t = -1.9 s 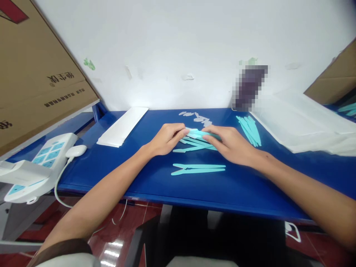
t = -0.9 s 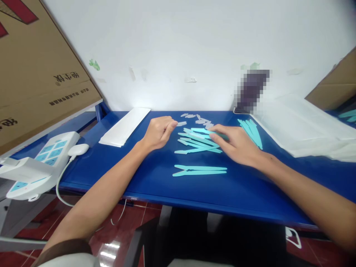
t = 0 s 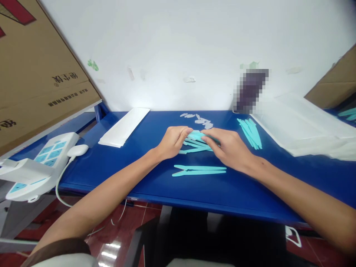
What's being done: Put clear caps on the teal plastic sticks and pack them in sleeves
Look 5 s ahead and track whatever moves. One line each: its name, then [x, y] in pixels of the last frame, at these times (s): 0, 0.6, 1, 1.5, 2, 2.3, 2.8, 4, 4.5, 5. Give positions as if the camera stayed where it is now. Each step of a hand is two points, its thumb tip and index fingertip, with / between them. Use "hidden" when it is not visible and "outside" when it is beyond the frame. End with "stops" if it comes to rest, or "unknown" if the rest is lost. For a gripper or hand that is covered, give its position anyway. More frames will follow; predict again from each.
pair of teal plastic sticks: [200, 170] [200, 170] [200, 170] [200, 170] [206, 172] [225, 115] hidden [217, 119] [210, 128] [210, 130]
pair of clear caps: hidden hidden hidden hidden hidden hidden hidden [179, 125] [187, 123] [189, 125]
left hand: [192, 128]/[182, 140] [176, 121]/[171, 130] [195, 155]/[200, 132] [191, 151]/[195, 138] [185, 127]/[189, 127] [205, 126]/[204, 126] [207, 131]/[208, 132] [179, 127]/[178, 128] [186, 128]/[183, 126] [187, 129]/[184, 127]
right hand: [204, 138]/[197, 136] [197, 142]/[196, 140] [217, 127]/[219, 131] [200, 160]/[201, 155] [212, 177]/[225, 177] [224, 127]/[229, 130] unknown

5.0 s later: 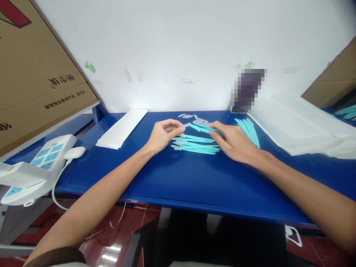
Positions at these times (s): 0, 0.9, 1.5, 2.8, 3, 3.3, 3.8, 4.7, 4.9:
pair of teal plastic sticks: [208, 130] [205, 132] [202, 135] [204, 135] [204, 136] [204, 139] [203, 136] stops
pair of clear caps: [186, 125] [180, 119] [181, 125] [185, 128] [187, 132] [190, 137] [190, 134] [184, 134] [186, 135]
left hand: [185, 130]/[182, 128] [182, 124]/[178, 122] [185, 123]/[179, 123] [187, 132]/[181, 132] [188, 135]/[183, 135] [190, 138]/[190, 137] [193, 134]/[189, 132] [185, 129]/[180, 140] [186, 130]/[180, 141]
right hand: [211, 132]/[205, 130] [209, 134]/[204, 133] [204, 137]/[201, 137] [207, 137]/[202, 138] [207, 137]/[202, 138] [206, 139]/[201, 143] [206, 137]/[199, 139] [204, 137]/[205, 145] [204, 139]/[204, 147]

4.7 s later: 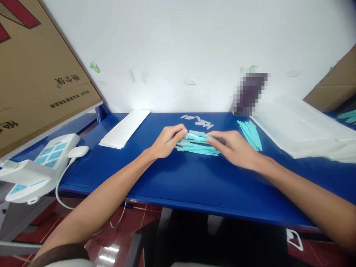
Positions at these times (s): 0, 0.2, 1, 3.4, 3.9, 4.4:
long white packing sleeve: [126, 128] [126, 128] [125, 128] hidden [338, 91] [297, 121]
left hand: [188, 130]/[182, 141] [189, 132]/[182, 142] [141, 122]/[131, 114] [264, 139]/[263, 156] [220, 136]/[220, 145] [182, 127]/[181, 134]
right hand: [206, 139]/[207, 147] [206, 140]/[206, 148] [200, 137]/[200, 135] unknown

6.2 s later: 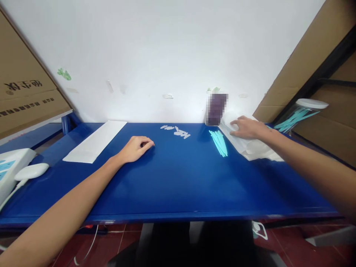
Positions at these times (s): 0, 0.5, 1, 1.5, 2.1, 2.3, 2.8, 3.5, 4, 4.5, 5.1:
bunch of teal plastic sticks: [219, 143] [219, 143] [194, 159] [179, 158] stops
pile of clear caps: [178, 132] [178, 132] [178, 132] [178, 132] [178, 132] [178, 133] [171, 131] hidden hidden hidden hidden
left hand: [154, 143]/[154, 148] [154, 143]/[153, 148] [159, 144]/[160, 146] [158, 146]/[161, 145] [164, 144]/[169, 143] [171, 137]/[176, 137] [185, 136]/[187, 134] [180, 134]/[181, 128] [159, 144]/[165, 141] [172, 135]/[172, 133] [171, 140]/[174, 139]
right hand: [228, 131]/[231, 124] [214, 140]/[224, 143] [196, 162]/[198, 160] [181, 161]/[185, 159] [181, 156]/[180, 150] [179, 163]/[177, 154] [180, 162]/[177, 157] [181, 160]/[179, 157] [183, 157]/[181, 157] [185, 159]/[185, 157] [185, 155]/[186, 157]

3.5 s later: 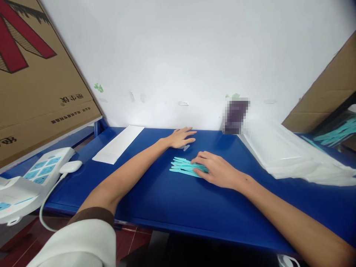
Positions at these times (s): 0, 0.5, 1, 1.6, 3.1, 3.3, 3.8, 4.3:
teal plastic stick: hidden hidden hidden hidden [195, 149] [194, 152] [198, 157] [196, 157]
clear cap: [186, 148] [186, 148] [186, 148] [183, 149] [178, 148] [183, 151] [186, 153] [186, 153]
left hand: [194, 141]/[195, 134] [172, 151]/[178, 148] [185, 141]/[186, 140] [184, 147]/[188, 145] [178, 147]/[176, 145] [182, 150]/[180, 149] [169, 159]/[161, 159] [168, 158]/[167, 158]
right hand: [194, 169]/[191, 166] [196, 166]/[193, 166] [198, 168]/[198, 166] [198, 164]/[199, 166] [205, 152]/[203, 153] [202, 153]/[202, 156] [204, 155]/[205, 158] [202, 162]/[207, 165]

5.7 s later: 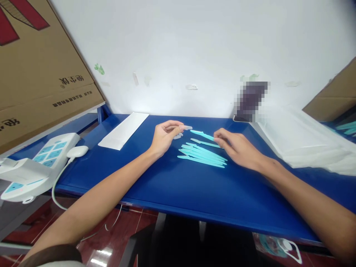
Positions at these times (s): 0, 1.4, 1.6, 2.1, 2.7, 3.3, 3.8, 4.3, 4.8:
pair of teal plastic sticks: hidden hidden hidden hidden hidden [208, 138] [212, 129] [208, 134] [208, 134]
clear cap: [187, 128] [198, 136] [198, 136] [198, 136] [198, 136] [198, 136] [198, 136] hidden hidden
pair of clear caps: hidden [179, 138] [179, 138] [179, 139] [179, 139] [178, 137] [182, 129] [182, 122] [181, 123]
left hand: [186, 127]/[183, 127] [177, 139]/[179, 137] [178, 140]/[180, 135] [178, 139]/[179, 138] [179, 140]/[179, 139] [178, 139]/[179, 138] [182, 131]/[183, 130] [185, 127]/[182, 125] [185, 126]/[179, 127]
right hand: [216, 140]/[217, 143] [208, 149]/[212, 151] [209, 147]/[213, 150] [207, 152]/[215, 156] [213, 157]/[223, 160] [215, 143]/[218, 147] [216, 135]/[217, 137] [212, 137]/[214, 144] [211, 137]/[214, 144]

